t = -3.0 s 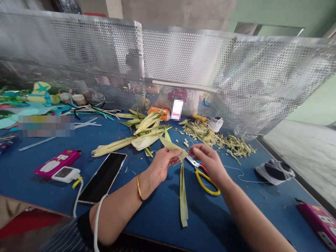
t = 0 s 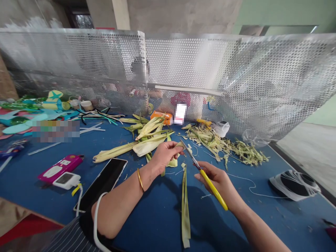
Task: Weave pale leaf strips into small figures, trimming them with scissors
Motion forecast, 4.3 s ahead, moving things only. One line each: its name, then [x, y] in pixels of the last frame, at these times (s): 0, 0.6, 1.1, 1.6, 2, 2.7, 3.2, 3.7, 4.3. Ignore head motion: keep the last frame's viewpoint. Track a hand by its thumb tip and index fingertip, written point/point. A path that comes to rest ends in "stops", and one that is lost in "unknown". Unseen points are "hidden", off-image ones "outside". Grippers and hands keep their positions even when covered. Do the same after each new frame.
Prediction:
scissors with yellow and red handles: [204, 176] [206, 169] [225, 177] stops
pale folded leaf strip: [176, 151] [183, 161] [190, 168] [191, 172] [191, 174] [191, 174] [190, 173] [190, 164] [190, 168]
left hand: [185, 148]/[183, 150] [186, 148]/[187, 147] [191, 156]/[189, 159] [192, 161]/[191, 162] [193, 162]/[192, 163] [197, 163]/[192, 164] [193, 161]/[190, 163] [190, 160]/[188, 161] [180, 155]/[178, 156]
right hand: [193, 174]/[191, 166] [204, 166]/[205, 163] [191, 160]/[190, 164] [190, 162]/[191, 166] [189, 164]/[191, 168] [190, 163]/[188, 165] [192, 160]/[188, 163] [192, 163]/[192, 166] [206, 165]/[204, 168]

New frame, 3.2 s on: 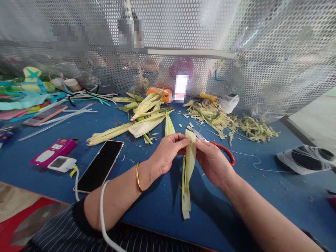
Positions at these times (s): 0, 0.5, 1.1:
pale folded leaf strip: [191, 153] [190, 144] [190, 147]
left hand: [194, 140]/[191, 142] [190, 139]/[188, 140] [179, 134]/[177, 135]
right hand: [192, 139]/[188, 143] [193, 142]/[192, 146] [211, 144]/[208, 148]

